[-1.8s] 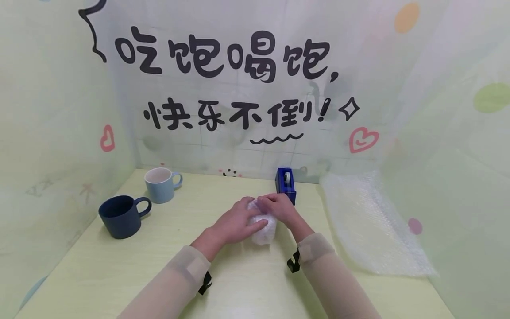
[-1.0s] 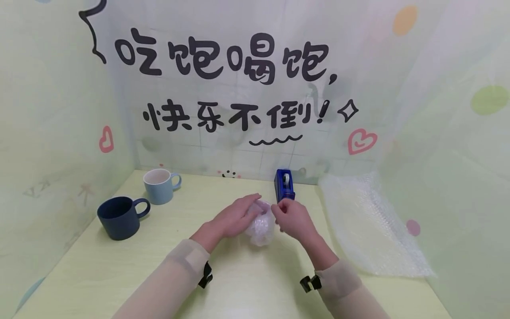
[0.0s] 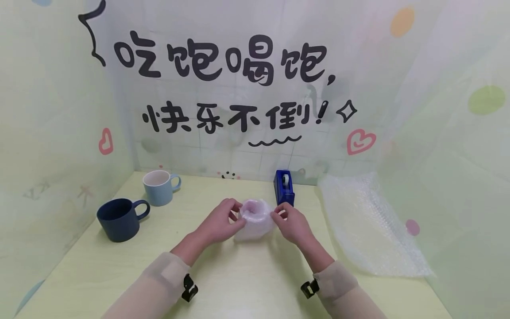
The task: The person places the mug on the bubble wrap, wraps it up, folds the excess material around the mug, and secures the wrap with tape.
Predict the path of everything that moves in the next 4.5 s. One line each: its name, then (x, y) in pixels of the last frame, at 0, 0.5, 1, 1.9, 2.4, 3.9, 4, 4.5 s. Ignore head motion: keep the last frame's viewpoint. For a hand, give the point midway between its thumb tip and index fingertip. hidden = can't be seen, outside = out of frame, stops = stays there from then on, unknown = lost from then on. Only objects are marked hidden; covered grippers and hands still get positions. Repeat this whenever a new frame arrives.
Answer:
pink mug in bubble wrap: (255, 220) (256, 220) (252, 197) (254, 181) stops
clear bubble wrap sheet: (367, 227) (367, 227) (367, 227) (367, 227) (367, 227) (351, 213) (334, 218) (261, 239)
left hand: (237, 214) (235, 217) (233, 198) (235, 189) (236, 209) (218, 212) (213, 205) (211, 201)
right hand: (266, 215) (264, 225) (256, 201) (259, 191) (311, 214) (313, 224) (302, 235) (279, 280)

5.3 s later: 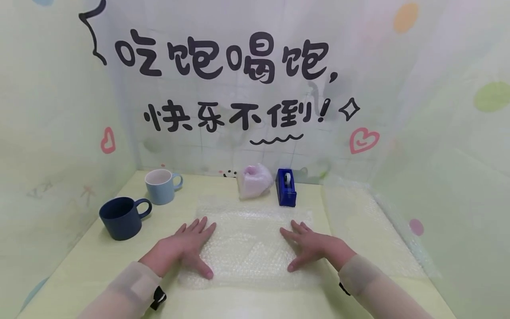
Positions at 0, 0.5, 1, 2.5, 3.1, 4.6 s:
dark blue mug: (121, 218) (121, 218) (121, 218) (152, 209) (249, 210) (263, 223)

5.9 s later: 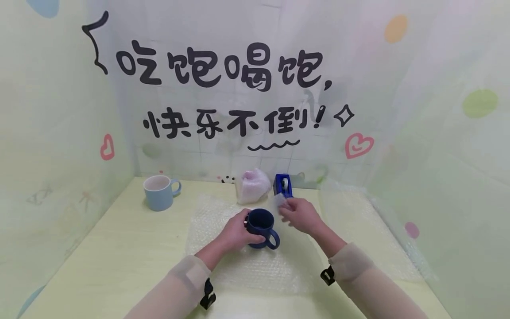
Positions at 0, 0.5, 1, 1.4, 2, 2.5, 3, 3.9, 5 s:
clear bubble wrap sheet: (249, 257) (247, 258) (241, 255) (242, 253) (252, 255) (259, 257) (264, 258) (270, 248) (259, 238)
left hand: (253, 228) (253, 227) (197, 197) (210, 204) (243, 222) (244, 228) (248, 231) (249, 229) (251, 220)
right hand: (273, 212) (261, 223) (262, 225) (263, 225) (266, 225) (261, 223) (261, 224) (244, 299) (248, 212)

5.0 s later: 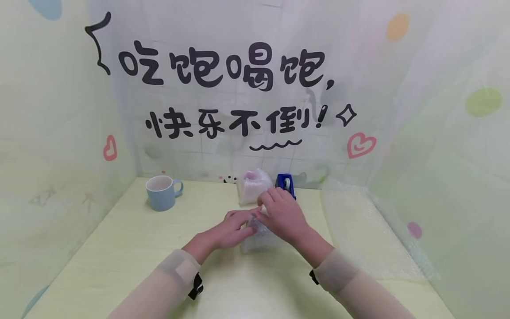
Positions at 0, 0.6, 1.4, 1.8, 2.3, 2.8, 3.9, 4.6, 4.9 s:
left hand: (253, 219) (248, 213) (251, 233) (250, 232) (248, 223) stops
right hand: (250, 212) (254, 235) (255, 227) (265, 226) (263, 233) (266, 235) (258, 224) (264, 225) (271, 222)

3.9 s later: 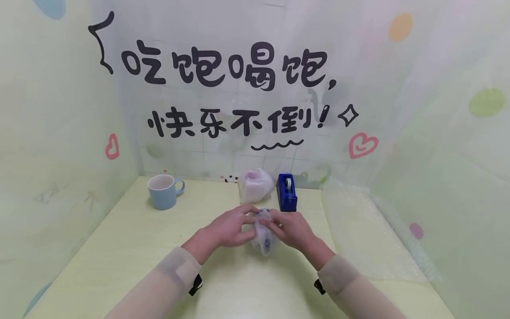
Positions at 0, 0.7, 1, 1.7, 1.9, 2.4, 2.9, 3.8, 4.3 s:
right hand: (259, 224) (265, 224) (273, 222) (264, 233) (263, 234) (263, 235) (262, 234) (269, 215) (287, 192)

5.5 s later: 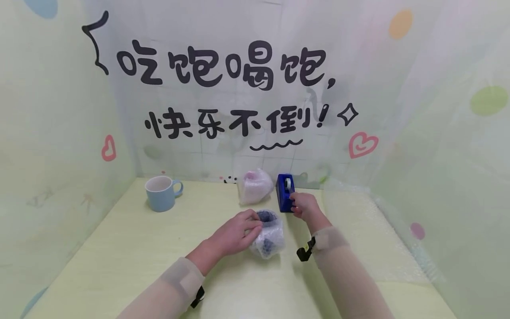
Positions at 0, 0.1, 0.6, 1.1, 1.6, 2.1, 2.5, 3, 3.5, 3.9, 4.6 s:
strip of clear tape: (290, 193) (291, 194) (291, 199) (291, 204) (292, 229) (289, 225) (290, 211) (286, 215) (292, 221) (286, 211) (264, 206)
right hand: (284, 197) (283, 198) (287, 201) (290, 208) (285, 234) (287, 227) (283, 204) (279, 212) (284, 203) (278, 202) (256, 196)

